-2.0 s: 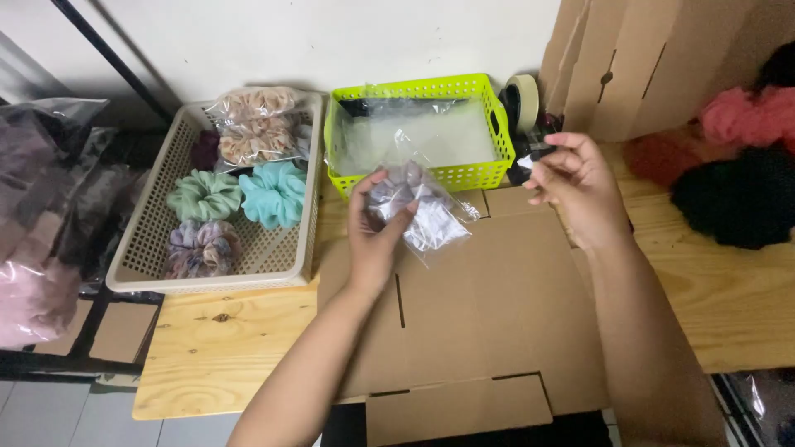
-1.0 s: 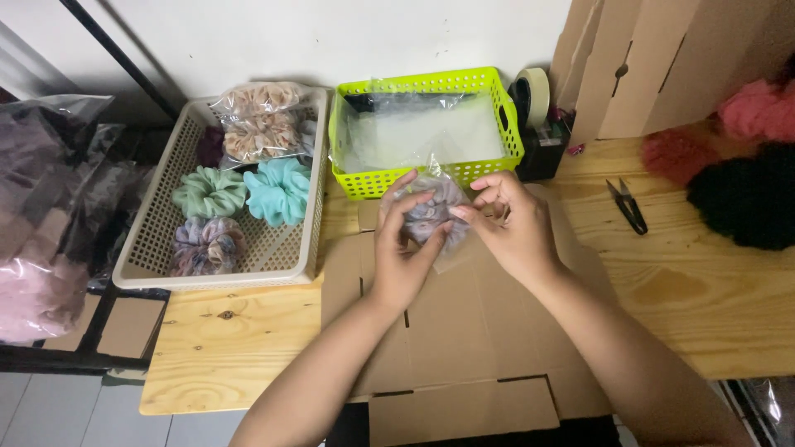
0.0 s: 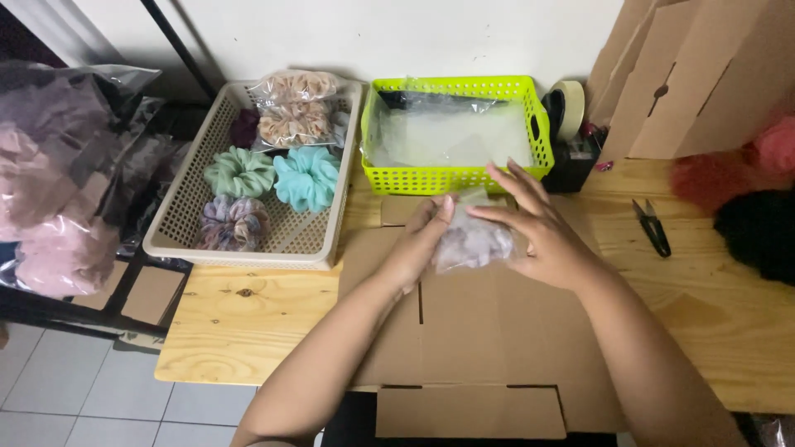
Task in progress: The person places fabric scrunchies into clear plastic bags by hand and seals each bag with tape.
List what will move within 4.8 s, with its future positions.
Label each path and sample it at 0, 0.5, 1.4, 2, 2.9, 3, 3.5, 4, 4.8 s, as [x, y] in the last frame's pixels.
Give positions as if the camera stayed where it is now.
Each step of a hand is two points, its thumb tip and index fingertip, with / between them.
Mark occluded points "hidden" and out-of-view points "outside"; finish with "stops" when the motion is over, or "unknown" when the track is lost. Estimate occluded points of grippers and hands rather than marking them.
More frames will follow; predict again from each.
bagged lavender-grey scrunchie: [472, 236] [439, 183] [223, 135] stops
clear plastic bag: hidden hidden hidden hidden [459, 128] [456, 120] [467, 172] [437, 232] [466, 256]
clear plastic bag: hidden hidden hidden hidden hidden hidden [562, 116] [562, 116] [493, 128]
left hand: [450, 196]/[458, 195] [445, 205]/[413, 165] [433, 183]/[424, 166] [442, 214]/[438, 201] [442, 222]/[442, 210] [444, 222]/[442, 210] [460, 253]/[423, 171] [410, 195]/[417, 197] [435, 237]/[429, 225]
right hand: [504, 252]/[468, 210] [545, 191]/[501, 197] [485, 154]/[479, 159] [479, 137]/[482, 132] [491, 147]/[485, 138] [493, 124]/[490, 124] [495, 186]/[497, 173] [554, 153]/[581, 141] [537, 123]/[546, 100]

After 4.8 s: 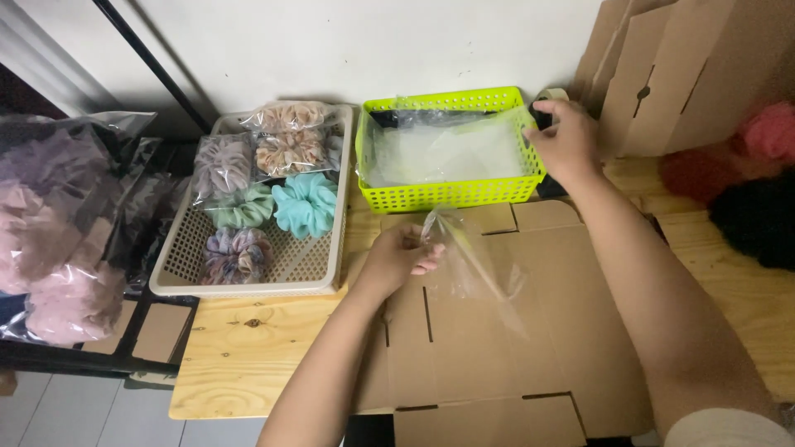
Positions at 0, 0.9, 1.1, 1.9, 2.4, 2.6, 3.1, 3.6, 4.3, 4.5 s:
pink and blue tie-dye scrunchie: [237, 255] [237, 255] [237, 255] [237, 255] [237, 255] [237, 255] [237, 255] [237, 255] [483, 193] [535, 232]
clear plastic bag: [472, 267] [476, 236] [479, 226] [485, 244] [487, 256] [484, 273] [450, 280] [382, 281] [431, 270] [437, 263]
clear plastic bag: [487, 139] [448, 146] [448, 146] hidden hidden hidden hidden hidden hidden hidden
left hand: [439, 251]/[432, 238] [410, 220]/[425, 216] [415, 220]/[428, 217] [440, 242]/[432, 250] [427, 237]/[405, 211] [457, 247]/[457, 213] [457, 252]/[456, 250] [451, 257]/[452, 255] [448, 237]/[447, 234] [452, 235]/[453, 232]
right hand: [529, 131]/[537, 108] [541, 197]/[542, 174] [539, 207]/[547, 178] [569, 190]/[560, 197] [562, 197]/[542, 213] [526, 231]/[508, 258] [528, 231]/[473, 247] [270, 259]/[232, 239] [494, 183]/[483, 164] [555, 225]/[539, 212]

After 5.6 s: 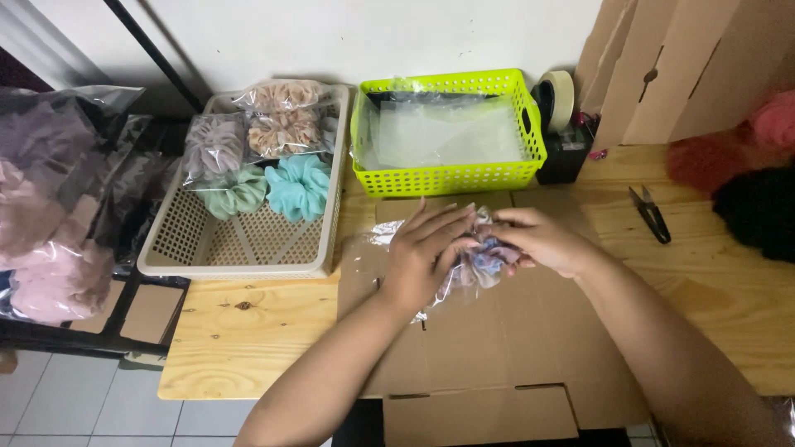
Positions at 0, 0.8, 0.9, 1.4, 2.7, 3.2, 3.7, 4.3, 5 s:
pink and blue tie-dye scrunchie: [484, 252] [461, 218] [473, 215] [469, 198] [480, 236] [467, 254] [454, 246] [414, 217] [464, 237]
clear plastic bag: [435, 258] [429, 211] [435, 207] [451, 201] [483, 237] [493, 251] [487, 245] [441, 195] [469, 215]
left hand: [477, 241]/[475, 217] [482, 258]/[432, 177] [489, 266]/[446, 183] [426, 222]/[393, 160] [465, 244]/[451, 200] [478, 264]/[462, 202] [479, 257]/[460, 204] [432, 196]/[407, 184] [455, 235]/[443, 193]
right hand: [485, 228]/[486, 240] [488, 231]/[477, 208] [486, 227]/[480, 200] [514, 209]/[505, 176] [515, 206]/[521, 206] [498, 255]/[478, 219] [496, 265]/[477, 241] [496, 217]/[507, 182] [491, 209]/[490, 193]

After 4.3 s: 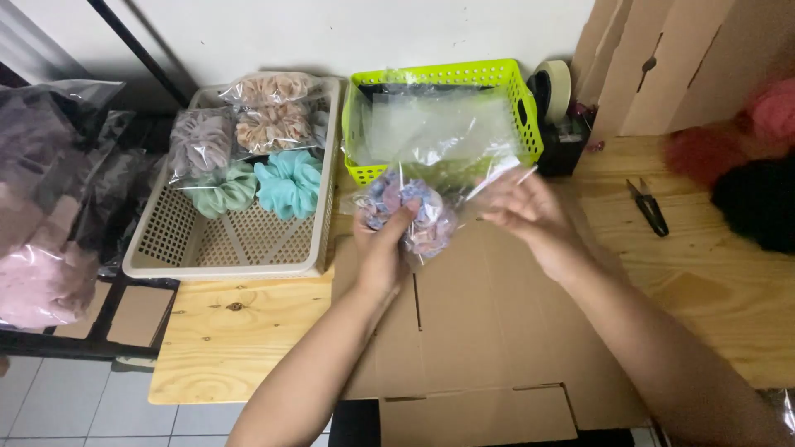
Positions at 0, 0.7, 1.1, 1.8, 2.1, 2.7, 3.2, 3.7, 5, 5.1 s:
pink and blue tie-dye scrunchie: [407, 215] [459, 235] [448, 233] [461, 237] [461, 213] [481, 243] [499, 240] [483, 265] [474, 255] [473, 252]
clear plastic bag: [435, 192] [464, 213] [453, 215] [460, 217] [461, 201] [478, 251] [495, 252] [483, 262] [469, 244] [468, 242]
left hand: [426, 194]/[399, 182] [450, 233]/[437, 190] [432, 204]/[430, 207] [420, 210]/[415, 209] [416, 199]/[414, 195] [421, 255]/[436, 248] [436, 260]/[447, 256] [427, 257]/[429, 271] [477, 268]/[463, 237] [476, 269]/[469, 233]
right hand: [492, 214]/[503, 178] [487, 206]/[485, 189] [475, 221]/[484, 189] [493, 207]/[495, 196] [502, 187]/[504, 183] [528, 265]/[523, 255] [542, 263]/[538, 261] [527, 281]/[524, 290] [489, 272]/[485, 287] [488, 275]/[484, 291]

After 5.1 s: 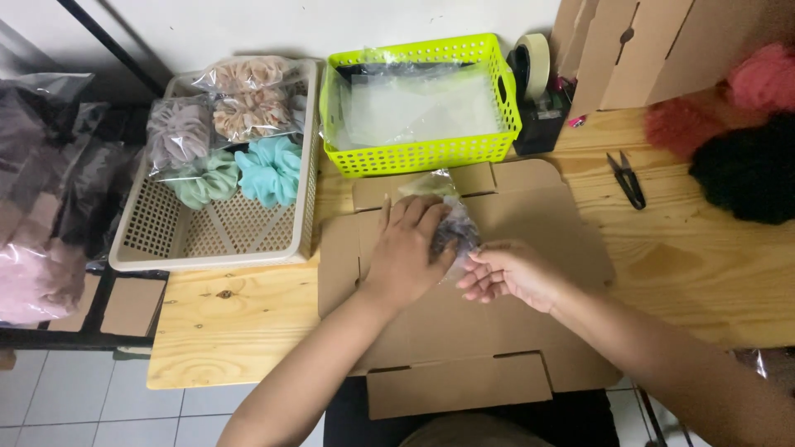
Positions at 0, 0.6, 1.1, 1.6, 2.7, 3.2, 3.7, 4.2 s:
piece of clear tape: hidden hidden hidden [547, 114] [545, 139] [518, 159] [464, 207] [463, 207]
right hand: [469, 253]/[466, 268] [551, 106]/[553, 117] [547, 102]/[557, 101] [554, 92]/[552, 89] [555, 123]/[575, 117] [521, 160]/[540, 147] [471, 204]/[483, 188] [470, 207]/[482, 192]

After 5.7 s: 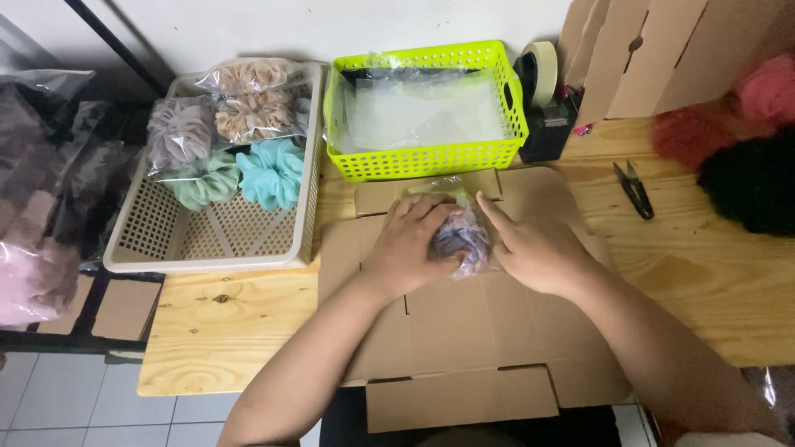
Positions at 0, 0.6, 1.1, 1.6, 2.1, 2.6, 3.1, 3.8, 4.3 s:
bagged lavender-grey scrunchie: [181, 134] [181, 134] [176, 129] [171, 124] [153, 167] [165, 227] stops
pink and blue tie-dye scrunchie: [460, 240] [473, 238] [184, 170] [234, 237] stops
clear plastic bag: [457, 231] [469, 232] [181, 162] [236, 237] stops
pair of bagged beige scrunchies: [255, 99] [255, 99] [255, 99] [255, 99] [255, 99] [255, 99] [276, 91] [222, 72] [276, 192]
left hand: [463, 259]/[462, 211] [447, 253]/[464, 218] [159, 154]/[181, 163] [198, 132]/[139, 109] [157, 207]/[153, 153] [174, 157]/[193, 146] [264, 120]/[255, 62] [210, 113]/[184, 52] [269, 239]/[265, 174]
right hand: [504, 239]/[488, 194] [534, 198]/[522, 170] [543, 173]/[544, 151] [541, 171]/[545, 150] [548, 165]/[550, 146] [541, 170]/[542, 155] [540, 167]/[535, 152] [542, 162]/[536, 149] [492, 154]/[482, 132]

